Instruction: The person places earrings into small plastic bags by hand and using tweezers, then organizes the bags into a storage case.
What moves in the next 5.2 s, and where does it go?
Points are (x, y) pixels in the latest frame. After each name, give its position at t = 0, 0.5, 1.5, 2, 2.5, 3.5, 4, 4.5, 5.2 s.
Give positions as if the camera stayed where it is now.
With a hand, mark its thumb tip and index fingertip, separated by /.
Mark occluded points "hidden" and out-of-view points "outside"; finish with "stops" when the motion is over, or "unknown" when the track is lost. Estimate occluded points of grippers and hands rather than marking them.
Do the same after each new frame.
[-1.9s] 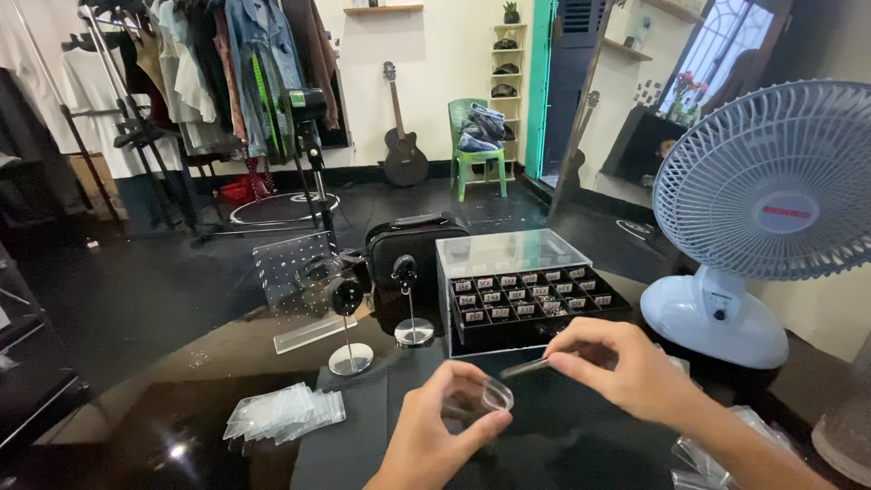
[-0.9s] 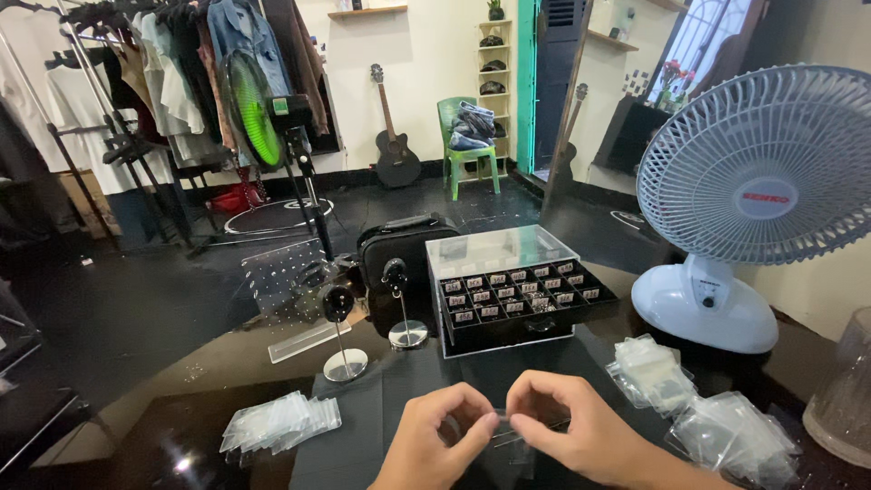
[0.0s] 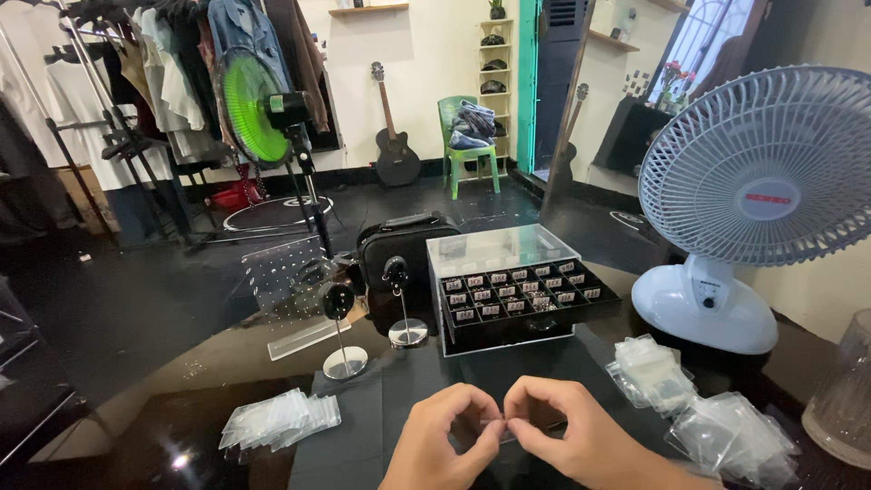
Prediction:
small clear zip bag: (501, 436) (495, 429) (329, 351) hidden hidden hidden hidden hidden hidden
small clear zip bag: hidden hidden hidden hidden (659, 355) (498, 453) (502, 449) (502, 431) (503, 425)
left hand: (500, 427)/(496, 429) (497, 425)/(499, 426) (323, 355)/(338, 341) (285, 380)/(294, 367) (440, 384)/(450, 381) (505, 425)/(505, 426) (506, 429)/(493, 427) (519, 445)/(499, 420) (514, 424)/(510, 407)
right hand: (511, 422)/(516, 432) (515, 416)/(519, 425) (549, 415)/(560, 416) (648, 366)/(644, 356) (653, 345)/(657, 350) (508, 421)/(512, 426) (506, 424)/(508, 432) (508, 414)/(514, 420) (508, 415)/(525, 426)

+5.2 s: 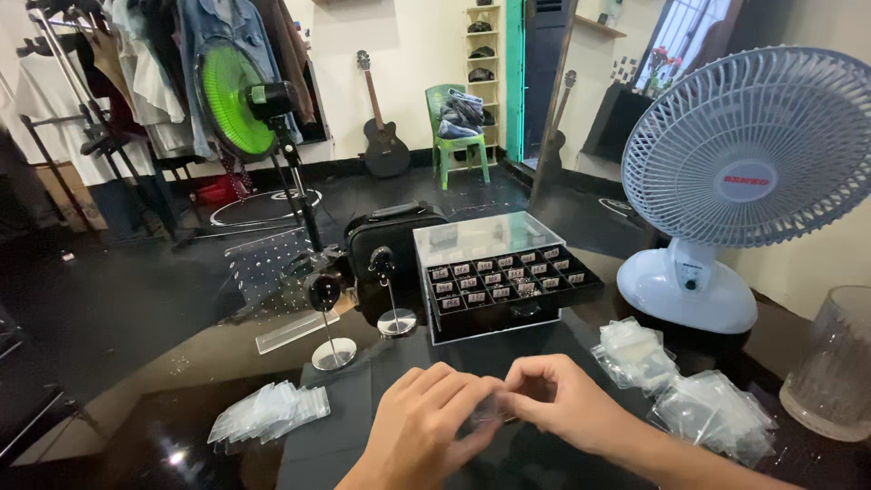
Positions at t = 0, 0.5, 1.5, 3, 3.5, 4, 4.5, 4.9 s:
metal tweezers: hidden (516, 413) (552, 280) stops
small clear zip bag: (487, 408) (461, 395) (460, 396) (464, 396) stops
left hand: (498, 407)/(493, 390) (475, 402)/(472, 373) (480, 408)/(472, 375) (481, 413)/(473, 373) (483, 416)/(475, 375) stops
right hand: (493, 399)/(509, 409) (535, 412)/(540, 411) (572, 281)/(568, 286) (575, 271)/(572, 280) (569, 276)/(564, 280) (566, 278)/(559, 279) (569, 274)/(563, 277) (570, 271)/(564, 276)

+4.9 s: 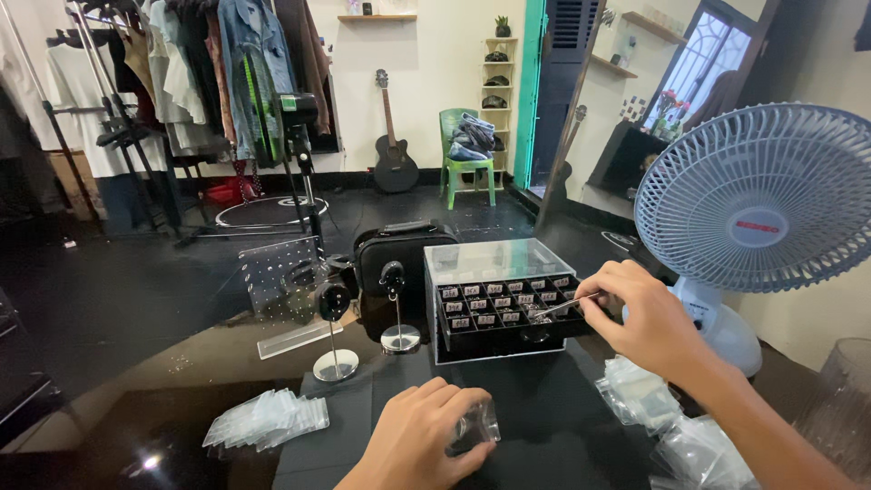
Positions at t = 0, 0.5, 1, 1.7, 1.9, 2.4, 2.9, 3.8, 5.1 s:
metal tweezers: (565, 305) (566, 305) (562, 307) (521, 388) (519, 440) (541, 441) stops
small clear zip bag: (474, 425) (475, 426) (469, 408) (460, 413) (459, 411) (499, 424) (504, 438) (509, 431) (449, 388)
left hand: (491, 446)/(485, 402) (490, 448)/(487, 404) (488, 431)/(475, 395) (477, 401)/(449, 406) (477, 397)/(447, 410) (488, 406)/(485, 414) (507, 416)/(498, 430) (503, 418)/(499, 426) (440, 364)/(446, 371)
right hand: (585, 303)/(579, 308) (583, 304)/(576, 310) (589, 305)/(581, 309) (542, 384)/(538, 387) (531, 431)/(525, 434) (511, 406)/(517, 413) (507, 423)/(511, 429) (514, 417)/(521, 426) (528, 395)/(516, 387)

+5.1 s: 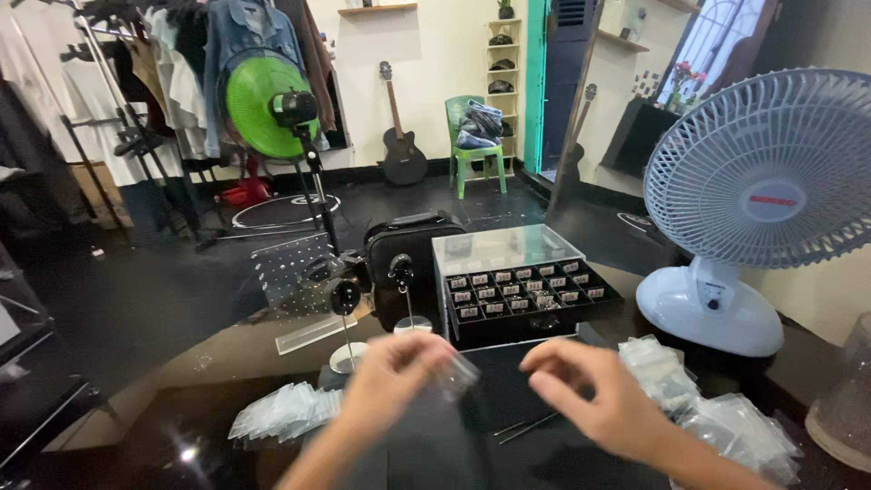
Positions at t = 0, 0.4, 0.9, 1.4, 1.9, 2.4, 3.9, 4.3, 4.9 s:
metal tweezers: (528, 426) (528, 426) (528, 426) (528, 426) (528, 426) hidden (537, 423) (572, 298) (576, 294)
small clear zip bag: hidden hidden (654, 367) (601, 433) (507, 415) (511, 438) (474, 397) (473, 395) (480, 406)
left hand: (446, 352)/(453, 359) (278, 387)/(280, 393) (331, 324)/(342, 320) (518, 431)/(511, 417) (501, 415)/(499, 383) (486, 422)/(499, 421) (492, 407)/(487, 375) (492, 404)/(485, 370) (499, 419)/(494, 383)
right hand: (534, 380)/(523, 373) (636, 299)/(647, 320) (662, 359)/(666, 352) (594, 397)/(606, 399) (516, 404)/(518, 418) (504, 419)/(523, 435) (540, 425)/(539, 424) (580, 324)/(570, 309) (577, 300)/(572, 307)

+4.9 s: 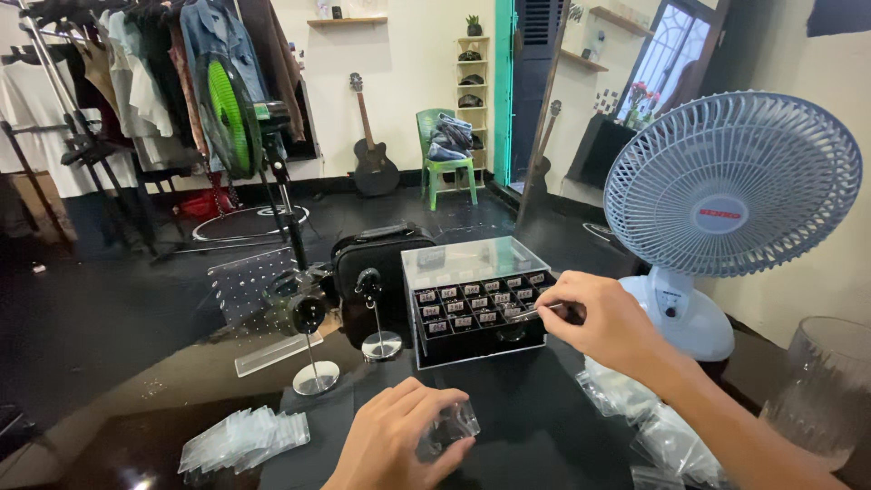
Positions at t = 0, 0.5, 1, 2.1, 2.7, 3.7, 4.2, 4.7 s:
metal tweezers: (542, 310) (541, 303) (541, 304) (538, 303) (537, 310) (510, 343) (495, 395) hidden
small clear zip bag: (450, 426) (446, 416) (440, 410) (445, 416) (446, 418) (441, 412) (438, 422) (461, 441)
left hand: (470, 439)/(463, 401) (467, 432)/(458, 392) (463, 423)/(452, 388) (467, 432)/(457, 396) (469, 435)/(460, 401) (467, 424)/(452, 388) (456, 410)/(425, 406) (488, 451)/(453, 440)
right hand: (545, 313)/(540, 320) (553, 304)/(546, 310) (555, 304)/(548, 308) (553, 302)/(546, 308) (545, 311)/(539, 316) (537, 333)/(529, 341) (513, 389)/(510, 394) (477, 426)/(468, 420)

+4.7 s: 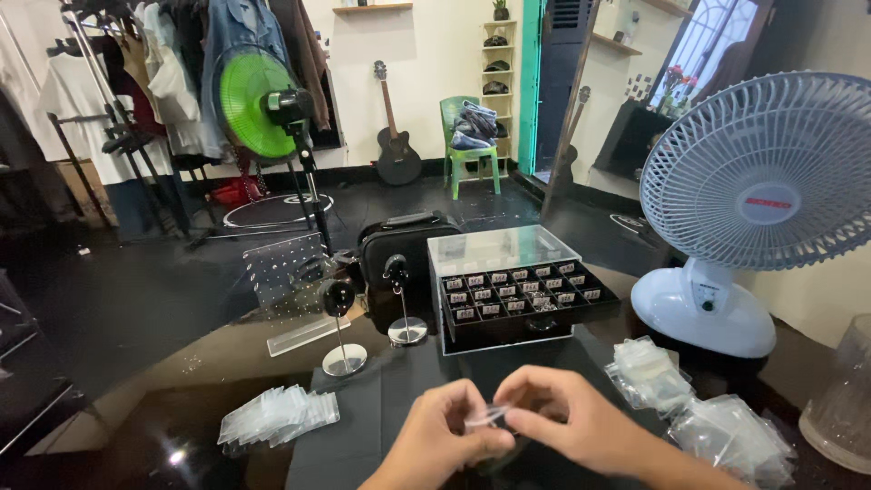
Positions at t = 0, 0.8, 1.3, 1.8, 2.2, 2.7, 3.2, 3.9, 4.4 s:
small clear zip bag: (489, 429) (513, 433) (505, 423) (505, 417) (324, 377) hidden hidden hidden hidden
small clear zip bag: hidden hidden hidden hidden hidden hidden (646, 367) (494, 430) (493, 456)
left hand: (515, 440)/(480, 428) (505, 423)/(494, 436) (495, 414)/(493, 421) (497, 400)/(493, 409) (324, 360)/(336, 371) (289, 356)/(300, 354) (449, 418)/(448, 419) (488, 420)/(499, 405) (492, 419)/(489, 422)
right hand: (505, 415)/(495, 409) (511, 419)/(517, 423) (510, 408)/(518, 419) (514, 397)/(520, 408) (545, 422)/(563, 430) (644, 380)/(640, 364) (654, 357)/(654, 358) (505, 411)/(500, 418) (495, 428)/(501, 440)

